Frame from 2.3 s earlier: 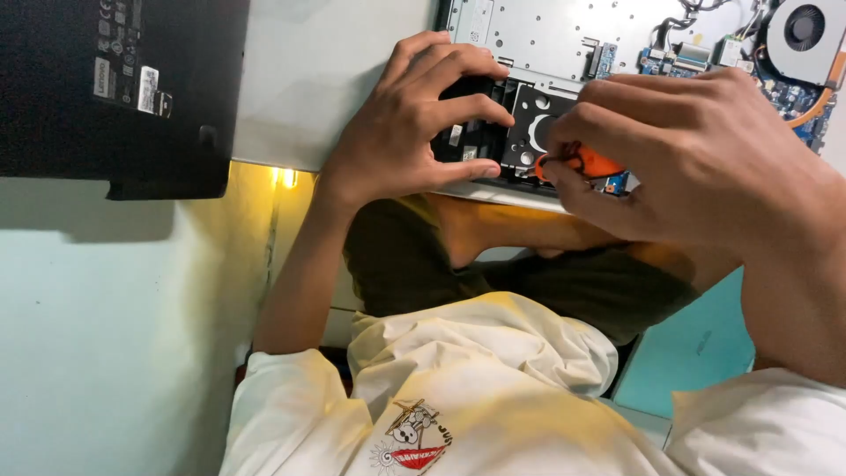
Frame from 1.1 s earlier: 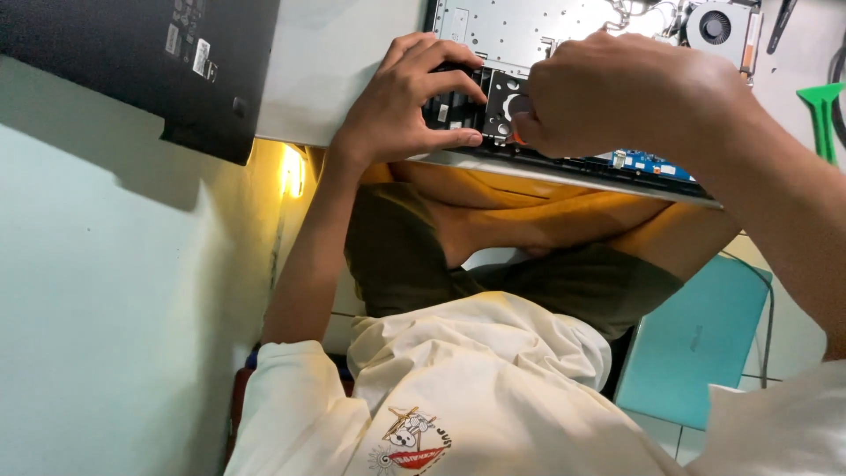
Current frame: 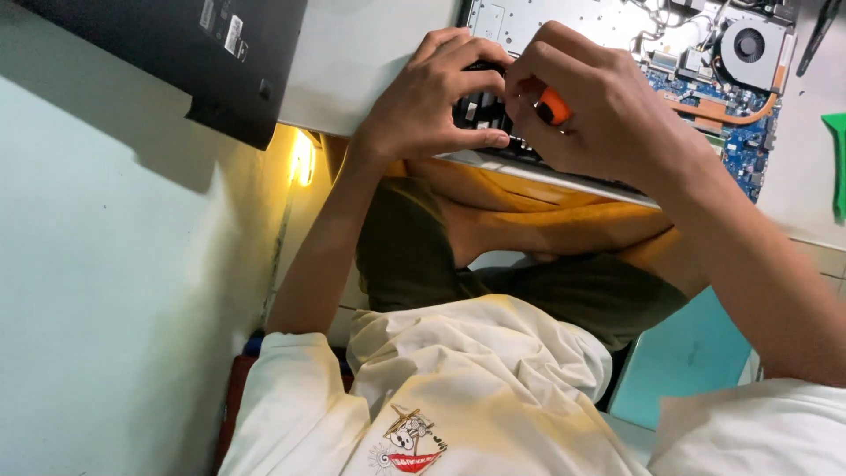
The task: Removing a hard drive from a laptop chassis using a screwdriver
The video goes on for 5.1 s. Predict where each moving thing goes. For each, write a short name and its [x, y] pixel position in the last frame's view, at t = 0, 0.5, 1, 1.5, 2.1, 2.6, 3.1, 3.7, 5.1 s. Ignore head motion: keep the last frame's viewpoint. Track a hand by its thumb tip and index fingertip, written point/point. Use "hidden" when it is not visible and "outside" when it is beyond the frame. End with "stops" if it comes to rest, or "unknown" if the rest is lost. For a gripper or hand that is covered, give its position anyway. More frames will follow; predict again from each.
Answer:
orange and black screwdriver: [549, 110] [567, 109] [555, 123] hidden hidden [545, 129] [555, 124] [556, 106] [562, 108]
left hand: [508, 140]/[503, 100] [510, 140]/[507, 105] [514, 139]/[515, 95] [505, 143]/[536, 99] [509, 143]/[533, 100] [509, 144]/[527, 102] [510, 145]/[517, 111] [512, 145]/[520, 104] [508, 141]/[530, 95]
right hand: [508, 95]/[527, 96] [535, 107]/[580, 92] [541, 117]/[592, 119] [540, 134]/[588, 137] [590, 134]/[571, 134] [522, 103]/[577, 106] [547, 135]/[531, 100] [544, 96]/[567, 98] [526, 120]/[551, 80]

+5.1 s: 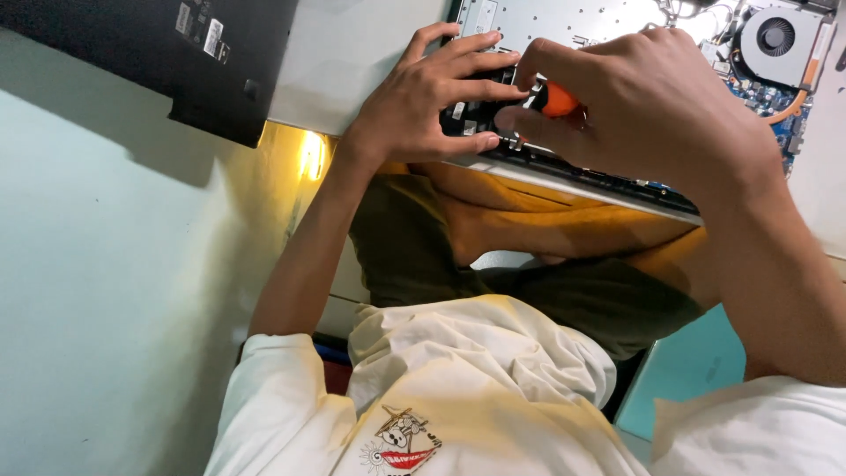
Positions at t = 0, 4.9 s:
hard drive in black metal caddy: [534, 111] outside
orange and black screwdriver: [549, 106] outside
left hand: [500, 139]/[523, 92] outside
right hand: [509, 119]/[538, 76] outside

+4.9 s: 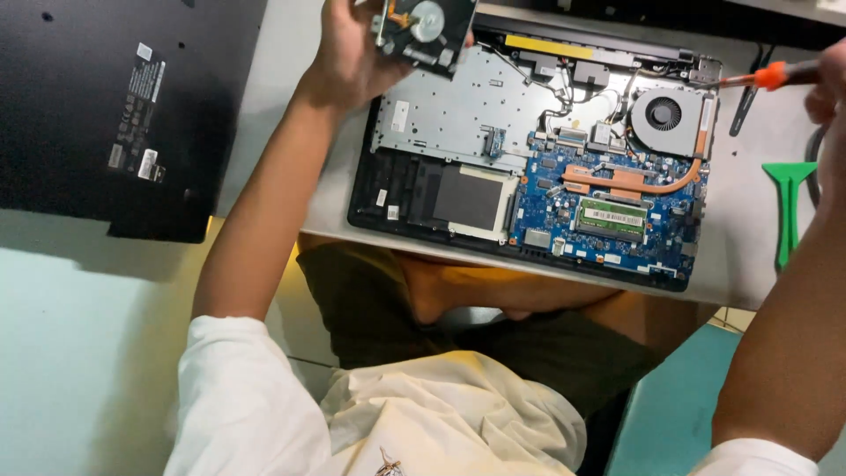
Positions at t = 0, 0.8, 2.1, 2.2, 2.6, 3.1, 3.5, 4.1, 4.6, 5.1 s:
hard drive in black metal caddy: [426, 22] [534, 25] [526, 46] [521, 31] outside [525, 18] [516, 8] [503, 17] [485, 45] [471, 57]
orange and black screwdriver: [791, 74] [686, 22] [671, 37] [671, 35] [671, 32] [669, 29] [664, 33] [640, 39] [671, 40] hidden
left hand: outside [525, 4]/[524, 41] outside outside [543, 17]/[541, 20] [569, 54]/outside [550, 10]/outside [537, 10]/outside outside/[534, 18] outside/[512, 33]
right hand: [827, 49]/[829, 79] outside/[700, 4] outside/[680, 18] outside/[682, 18] outside/[683, 13] outside/[682, 11] outside/[679, 16] [624, 44]/[633, 25] [656, 67]/[665, 22] [842, 81]/[797, 90]

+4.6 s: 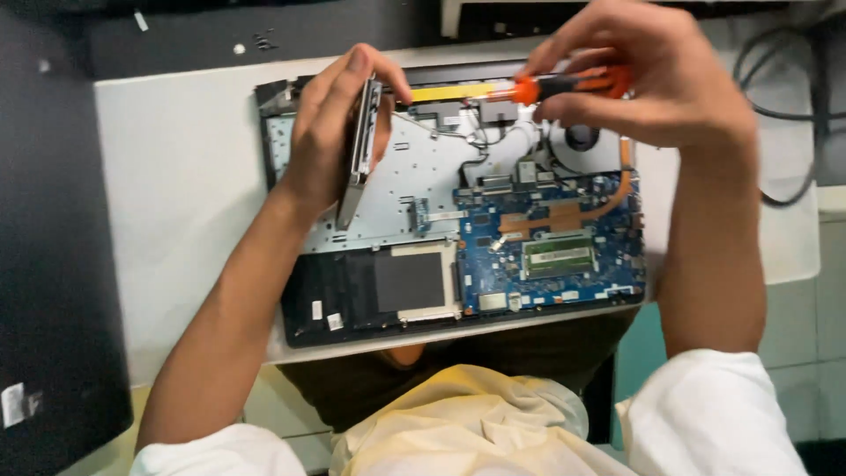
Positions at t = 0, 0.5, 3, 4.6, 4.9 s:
hard drive in black metal caddy: [360, 149] [351, 147] [362, 135] [446, 68] [444, 64]
orange and black screwdriver: [558, 86] hidden hidden [536, 79] [538, 79]
left hand: [365, 58]/[405, 99] [360, 56]/[387, 104] [335, 77]/[386, 96] unknown
right hand: [550, 117]/[546, 67] [732, 72]/[692, 78] [625, 28]/[655, 47] [474, 74]/[483, 87] [476, 74]/[483, 81]

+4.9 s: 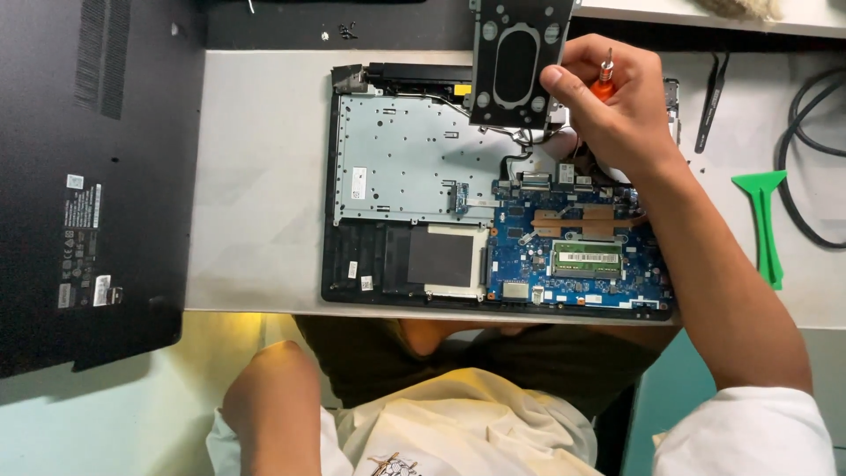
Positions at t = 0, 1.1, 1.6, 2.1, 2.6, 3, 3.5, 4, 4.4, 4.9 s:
hard drive in black metal caddy: [516, 62] [513, 77] [516, 76] [515, 70] [469, 87] [434, 78] [437, 89] [439, 93] [442, 96] [446, 109]
orange and black screwdriver: [603, 85] [606, 107] [609, 102] [608, 96] [553, 129] [544, 106] [562, 94] [549, 100] [550, 99] [548, 116]
right hand: [544, 73]/[549, 82] [546, 94]/[548, 97] [548, 87]/[553, 91] [547, 83]/[553, 89] [532, 149]/[512, 92] [546, 129]/[532, 96] [554, 107]/[542, 70] [542, 114]/[537, 80] [542, 113]/[534, 81] [523, 121]/[519, 102]

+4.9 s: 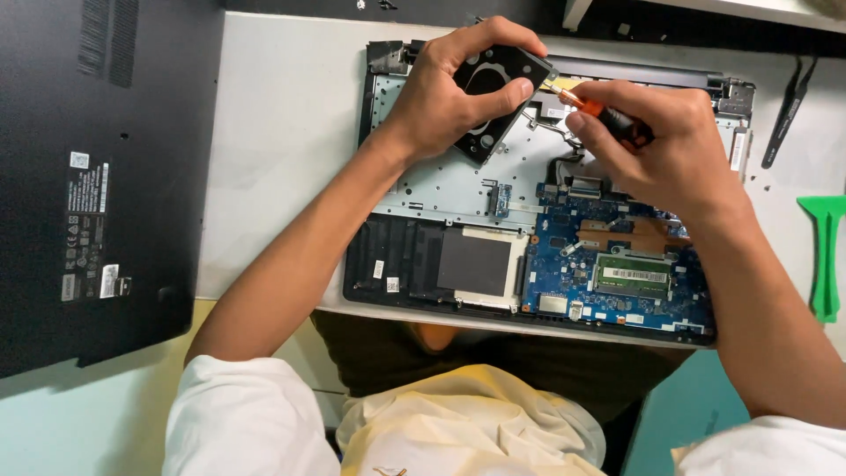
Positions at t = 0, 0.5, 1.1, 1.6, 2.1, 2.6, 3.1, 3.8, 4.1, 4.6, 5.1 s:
hard drive in black metal caddy: [493, 100] [495, 98] [501, 101] [486, 82] [490, 85] [493, 86] [492, 82] [494, 88] [488, 84] [489, 84] [471, 66]
orange and black screwdriver: [603, 115] [583, 110] [637, 110] [626, 70] [627, 79] [610, 74] [624, 72] [633, 64] [623, 65] [636, 67] [601, 137]
left hand: [531, 86]/[539, 59] [529, 86]/[539, 60] [532, 87]/[539, 56] [515, 60]/[519, 18] [523, 68]/[527, 29] [526, 65]/[530, 34] [526, 60]/[530, 30] [527, 63]/[530, 30] [524, 59]/[528, 29] [521, 57]/[525, 22] [499, 37]/outside
right hand: [574, 119]/[571, 97] [577, 109]/[571, 92] [652, 101]/[677, 74] [637, 88]/[651, 54] [665, 46]/[652, 43] [640, 56]/[631, 59] [625, 78]/[645, 52] [640, 82]/[659, 45] [657, 45]/[641, 53] [632, 77]/[647, 56] [601, 150]/[602, 129]

